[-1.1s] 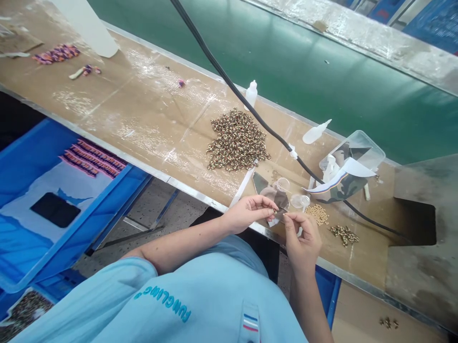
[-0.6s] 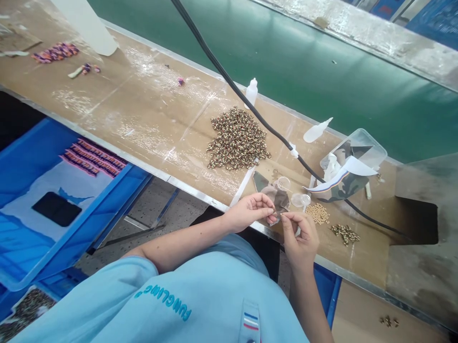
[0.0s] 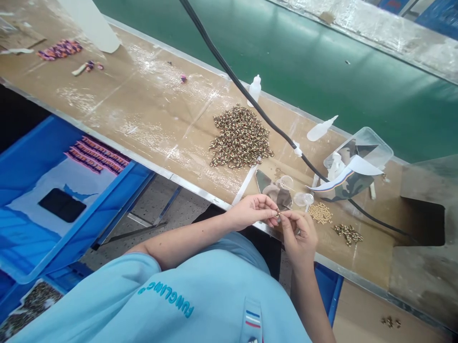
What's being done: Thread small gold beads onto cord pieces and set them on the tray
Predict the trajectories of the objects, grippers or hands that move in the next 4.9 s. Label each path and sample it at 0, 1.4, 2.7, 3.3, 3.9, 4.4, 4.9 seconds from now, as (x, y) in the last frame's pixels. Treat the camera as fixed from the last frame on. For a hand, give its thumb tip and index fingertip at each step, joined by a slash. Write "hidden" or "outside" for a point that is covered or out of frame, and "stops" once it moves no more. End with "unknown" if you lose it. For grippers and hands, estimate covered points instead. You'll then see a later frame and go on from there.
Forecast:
left hand: (283, 213)/(275, 211) (285, 217)/(275, 213) (275, 221)/(278, 222) (276, 222)/(278, 221) (282, 222)/(276, 217) (283, 221)/(275, 217) (288, 224)/(277, 216)
right hand: (284, 216)/(280, 216) (283, 220)/(282, 217) (285, 224)/(283, 222) (284, 223)/(283, 222) (286, 223)/(283, 222) (284, 223)/(281, 222) (282, 225)/(279, 220)

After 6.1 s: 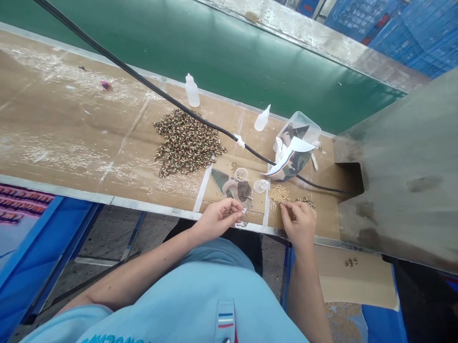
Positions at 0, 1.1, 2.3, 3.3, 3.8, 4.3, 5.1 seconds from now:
gold bead assembly: hidden (246, 207) (246, 209) (246, 211) (246, 211) (249, 209) (266, 196)
thin metal needle: (252, 212) hidden hidden hidden hidden (244, 205) hidden
left hand: (245, 215)/(241, 213) (250, 208)/(248, 210) (247, 210)/(248, 213) (247, 211)/(248, 212) (247, 212)/(249, 213) (239, 208)/(244, 203) (179, 177)/(184, 179)
right hand: (282, 206)/(281, 206) (249, 210)/(247, 207) (249, 214)/(247, 211) (249, 213)/(247, 212) (249, 213)/(247, 212) (253, 210)/(252, 210) (263, 199)/(265, 199)

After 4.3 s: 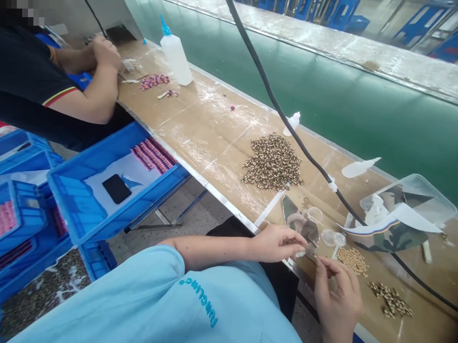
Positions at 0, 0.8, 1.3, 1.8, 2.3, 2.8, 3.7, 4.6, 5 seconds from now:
gold bead assembly: (315, 256) (340, 253) (341, 251) (341, 252) (338, 250) (339, 251) (342, 252) (313, 249) (311, 249)
left hand: (303, 248)/(308, 246) (255, 189)/(258, 192) (273, 204)/(278, 208) (284, 223)/(291, 227) (284, 223)/(291, 228) (284, 224)/(291, 228) (313, 246)/(299, 234) (318, 251)/(305, 243) (319, 253)/(305, 244)
right hand: (319, 261)/(317, 259) (338, 256)/(335, 256) (345, 253)/(343, 255) (346, 247)/(344, 248) (344, 244)/(342, 245) (344, 245)/(342, 246) (348, 257)/(340, 254) (320, 255)/(315, 256) (317, 254)/(313, 255)

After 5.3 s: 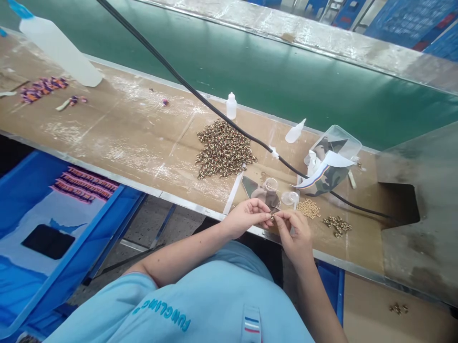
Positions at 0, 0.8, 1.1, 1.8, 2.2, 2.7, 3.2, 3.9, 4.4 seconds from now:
gold bead assembly: (273, 215) (272, 217) (273, 217) (283, 220) (276, 220) (273, 221) (276, 222) (285, 225) (293, 234)
left hand: (276, 216)/(267, 213) (274, 215)/(267, 213) (277, 217)/(268, 215) (279, 219)/(269, 215) (276, 219)/(268, 217) (275, 221)/(271, 220) (275, 223)/(270, 221) (277, 226)/(269, 222) (286, 235)/(276, 228)
right hand: (278, 217)/(276, 219) (280, 221)/(278, 218) (279, 220)/(273, 220) (281, 221)/(275, 221) (278, 225)/(279, 221) (276, 226)/(275, 222) (276, 227)/(276, 221) (278, 229)/(274, 224) (284, 237)/(279, 229)

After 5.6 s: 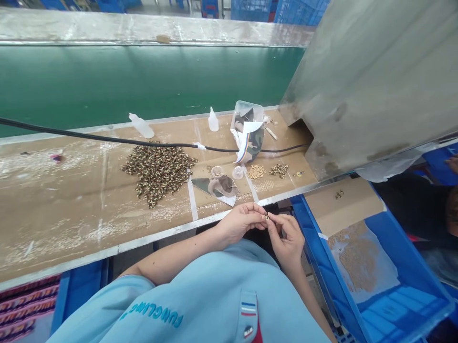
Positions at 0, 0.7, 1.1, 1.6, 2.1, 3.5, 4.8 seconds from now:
gold bead assembly: (267, 215) (284, 208) (327, 206) (336, 200) (332, 203) stops
gold bead assembly: (294, 175) (294, 175) (294, 175) (294, 175) (294, 175) (260, 202) (258, 202)
small yellow-handled pin tool: (300, 173) (300, 173) (300, 173) (300, 173) (300, 173) (296, 178) (263, 199)
left hand: (270, 219)/(264, 215) (305, 205)/(294, 203) (310, 201)/(301, 202) (296, 196)/(288, 200) (291, 200)/(283, 204) (273, 199)/(265, 201) (259, 201)/(257, 200)
right hand: (270, 221)/(268, 215) (297, 210)/(292, 207) (337, 200)/(329, 203) (338, 191)/(334, 196) (312, 175)/(311, 169) (301, 173)/(299, 176) (266, 201)/(265, 196)

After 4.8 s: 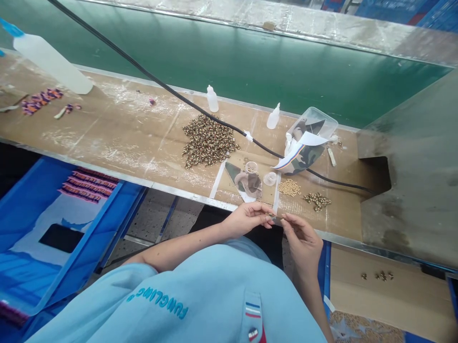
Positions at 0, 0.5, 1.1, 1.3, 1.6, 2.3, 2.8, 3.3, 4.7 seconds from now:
right hand: (283, 223)/(285, 218) (279, 224)/(282, 216) (278, 226)/(281, 217) (279, 226)/(281, 215) (279, 227)/(281, 215) (279, 225)/(281, 217) (281, 223)/(281, 217) (280, 226)/(283, 219) (280, 226)/(276, 224)

